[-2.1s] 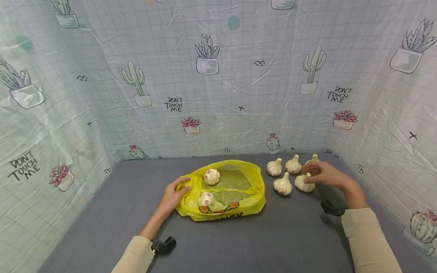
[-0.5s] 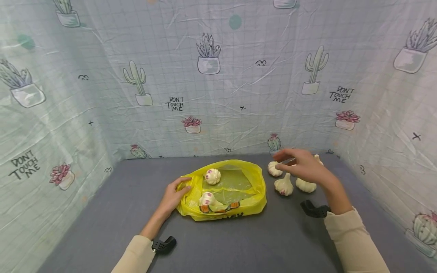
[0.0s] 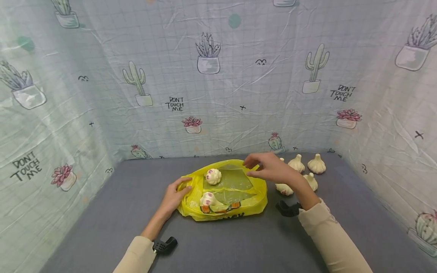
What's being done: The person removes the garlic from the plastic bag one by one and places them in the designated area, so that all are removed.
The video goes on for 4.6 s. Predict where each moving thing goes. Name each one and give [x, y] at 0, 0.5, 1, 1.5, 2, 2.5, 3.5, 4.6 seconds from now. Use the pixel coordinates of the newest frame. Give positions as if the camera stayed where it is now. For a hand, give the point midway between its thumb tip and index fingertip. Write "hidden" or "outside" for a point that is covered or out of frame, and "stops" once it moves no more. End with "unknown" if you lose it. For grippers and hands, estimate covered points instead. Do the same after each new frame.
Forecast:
white garlic bulb with purple marks: [208, 199] [208, 199] [208, 199] [208, 199] [206, 199] [207, 194] [231, 183] [268, 174]
right hand: [244, 171] [221, 179] [208, 188] [203, 197] [202, 201] [201, 194] [224, 184] [264, 174]

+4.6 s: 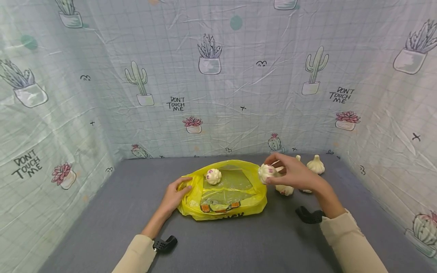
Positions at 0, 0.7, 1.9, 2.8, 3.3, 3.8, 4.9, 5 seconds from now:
white garlic bulb with purple marks: [268, 174] [286, 165] [304, 161] [316, 162] [321, 163] [325, 166] [327, 178] [326, 178]
right hand: [264, 173] [281, 165] [298, 160] [311, 159] [315, 162] [320, 165] [321, 179] [321, 180]

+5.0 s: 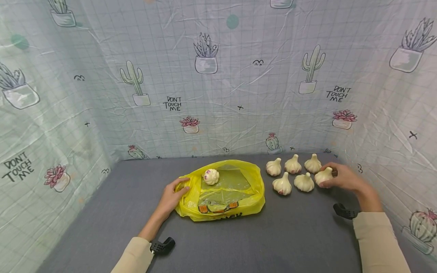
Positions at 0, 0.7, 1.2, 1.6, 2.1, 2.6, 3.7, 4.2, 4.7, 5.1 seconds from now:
right hand: [319, 179] [320, 176] [320, 176] [319, 177] [321, 177] [319, 174] [310, 159] [301, 156] [288, 157] [273, 161]

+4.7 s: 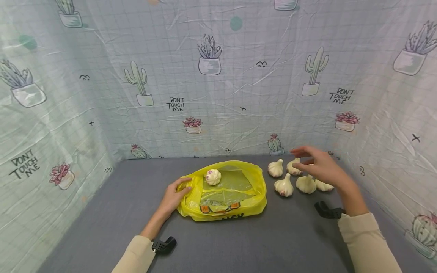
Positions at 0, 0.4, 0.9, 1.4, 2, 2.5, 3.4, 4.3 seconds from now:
right hand: [291, 158] [275, 162] [251, 162] [231, 164] [215, 173] [208, 178] [212, 184] [214, 186]

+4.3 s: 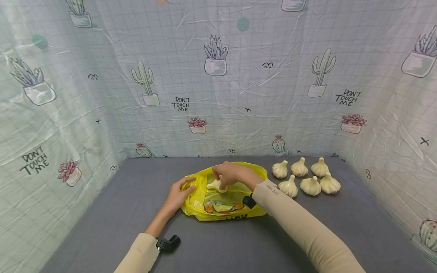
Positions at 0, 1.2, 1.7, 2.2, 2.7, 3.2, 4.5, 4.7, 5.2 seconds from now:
white garlic bulb with purple marks: [219, 185] [220, 181] [222, 174] [228, 170] [238, 169] [250, 173] [275, 183] [279, 184] [284, 185]
right hand: [218, 185] [217, 181] [219, 176] [225, 172] [234, 171] [246, 173] [273, 182] [276, 184] [281, 187]

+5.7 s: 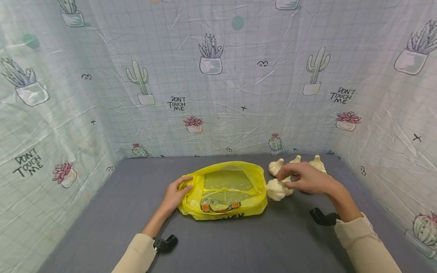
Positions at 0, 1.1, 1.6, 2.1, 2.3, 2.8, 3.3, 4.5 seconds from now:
white garlic bulb with purple marks: [277, 190] [342, 197] [342, 199] [321, 202] [309, 201] [293, 205] [291, 206] hidden
right hand: [279, 185] [342, 193] [338, 198] [316, 200] [304, 199] [290, 204] [289, 206] unknown

